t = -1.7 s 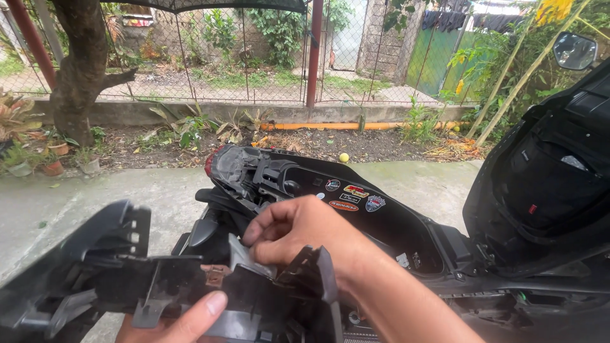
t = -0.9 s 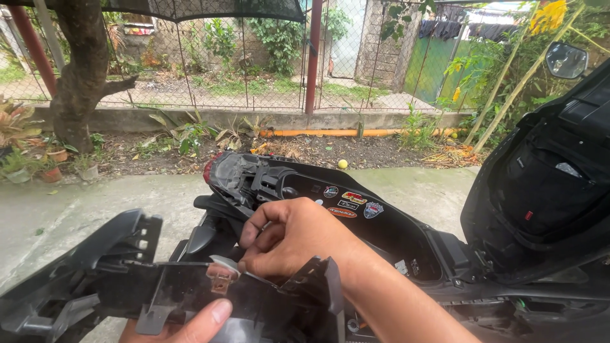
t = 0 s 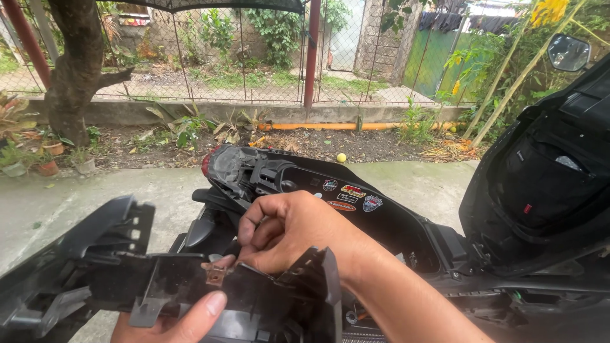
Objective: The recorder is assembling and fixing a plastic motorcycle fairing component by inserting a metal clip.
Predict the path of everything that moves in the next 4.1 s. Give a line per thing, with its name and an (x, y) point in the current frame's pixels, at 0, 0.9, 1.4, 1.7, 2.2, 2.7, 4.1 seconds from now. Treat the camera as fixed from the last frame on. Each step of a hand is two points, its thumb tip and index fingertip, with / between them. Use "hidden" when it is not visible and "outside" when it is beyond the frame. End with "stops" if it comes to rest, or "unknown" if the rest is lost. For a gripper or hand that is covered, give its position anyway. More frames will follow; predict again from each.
black U-shaped plastic motorcycle fairing: (176, 284) (177, 273) (190, 273) (201, 271) (211, 247) (229, 212) (145, 193)
small clear zip bag of clips: hidden hidden hidden hidden (242, 217) (265, 193) (217, 160)
left hand: (215, 299)/(214, 268) (213, 292)/(206, 259) (221, 290)/(209, 262) (231, 288)/(215, 252) (241, 268)/(232, 231) (260, 249)/(262, 226) (196, 200)/(186, 178)
right hand: (247, 265)/(249, 248) (244, 254)/(251, 237) (255, 253)/(249, 240) (262, 262)/(249, 253) (264, 231)/(260, 231) (289, 211)/(281, 209) (234, 172)/(229, 184)

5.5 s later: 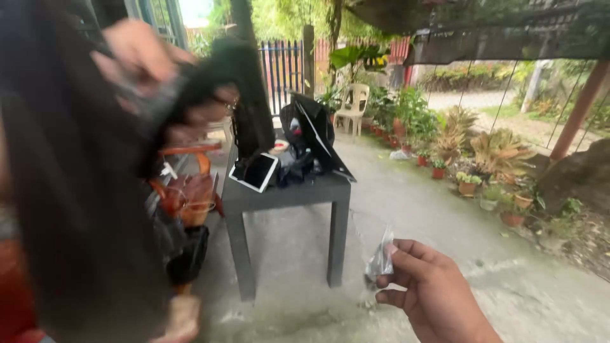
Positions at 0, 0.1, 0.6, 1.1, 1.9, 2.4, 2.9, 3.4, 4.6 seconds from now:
black U-shaped plastic motorcycle fairing: (162, 110) (141, 59) (135, 150) (145, 219) (176, 246) (182, 244) hidden hidden (172, 212)
small clear zip bag of clips: (380, 259) (365, 233) (304, 213) (265, 230) (284, 261) (299, 266) (301, 273) (297, 272) (304, 213)
left hand: (196, 160)/(219, 163) (176, 151)/(199, 156) (97, 158)/(118, 162) (115, 228)/(144, 225) (146, 274)/(164, 270) (151, 282)/(165, 274) unknown
right hand: (394, 243)/(382, 246) (381, 220)/(371, 225) (316, 200)/(314, 206) (273, 218)/(276, 227) (294, 249)/(297, 255) (305, 261)/(313, 266) (307, 267)/(316, 274) (303, 267)/(313, 273) (304, 221)/(309, 231)

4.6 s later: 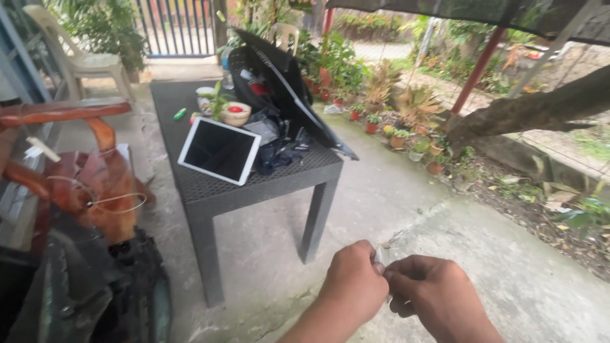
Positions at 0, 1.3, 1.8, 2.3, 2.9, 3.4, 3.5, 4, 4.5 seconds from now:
small clear zip bag of clips: (380, 259) outside outside outside hidden hidden hidden hidden hidden
left hand: (378, 266)/(376, 266) outside outside outside unknown
right hand: (387, 273)/(389, 284) outside outside outside unknown

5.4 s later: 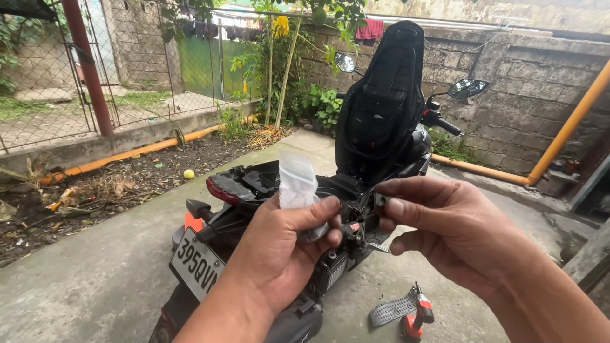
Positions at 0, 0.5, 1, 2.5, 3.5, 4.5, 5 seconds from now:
small clear zip bag of clips: (299, 191) (303, 191) (332, 202) outside hidden hidden hidden
small metal clip: (379, 201) (366, 208) (375, 180) outside hidden hidden hidden
left hand: (330, 203)/(333, 195) (335, 197)/(338, 193) (357, 224)/(348, 202) unknown
right hand: (398, 201)/(378, 192) (385, 206)/(366, 200) (383, 191)/(379, 188) outside unknown

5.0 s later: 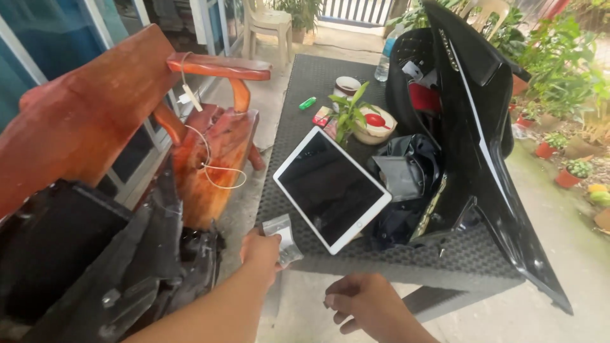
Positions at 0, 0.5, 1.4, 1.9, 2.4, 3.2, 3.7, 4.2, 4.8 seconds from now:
black U-shaped plastic motorcycle fairing: (195, 276) (195, 276) (195, 276) outside outside (133, 247) (210, 161) (492, 66) outside
small clear zip bag of clips: (282, 240) (301, 225) (269, 225) stops
small metal clip: (327, 304) (316, 264) hidden hidden hidden hidden hidden hidden hidden
left hand: (279, 239)/(272, 231) (289, 236)/(275, 215) outside outside outside unknown
right hand: (330, 300)/(330, 298) (320, 263)/(316, 262) (214, 326)/(216, 326) outside outside outside unknown

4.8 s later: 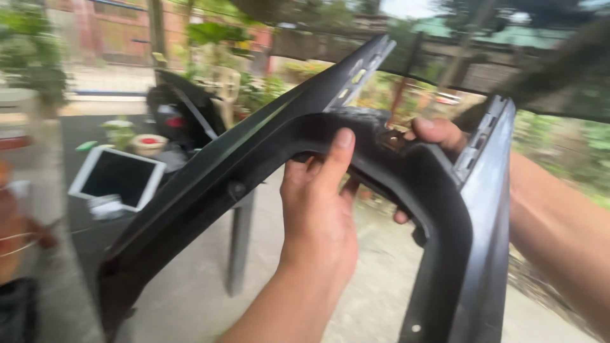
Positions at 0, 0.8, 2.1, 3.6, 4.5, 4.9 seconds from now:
black U-shaped plastic motorcycle fairing: (372, 152) (567, 190) outside outside (430, 197) (360, 170)
small metal clip: hidden outside outside outside (463, 222) (381, 183)
left hand: (333, 137)/(326, 122) outside/(595, 174) outside outside (464, 189)/(436, 168) (379, 159)/(356, 145)
right hand: (418, 121)/(380, 173) outside outside outside (475, 222)/(482, 230) (388, 185)/(388, 192)

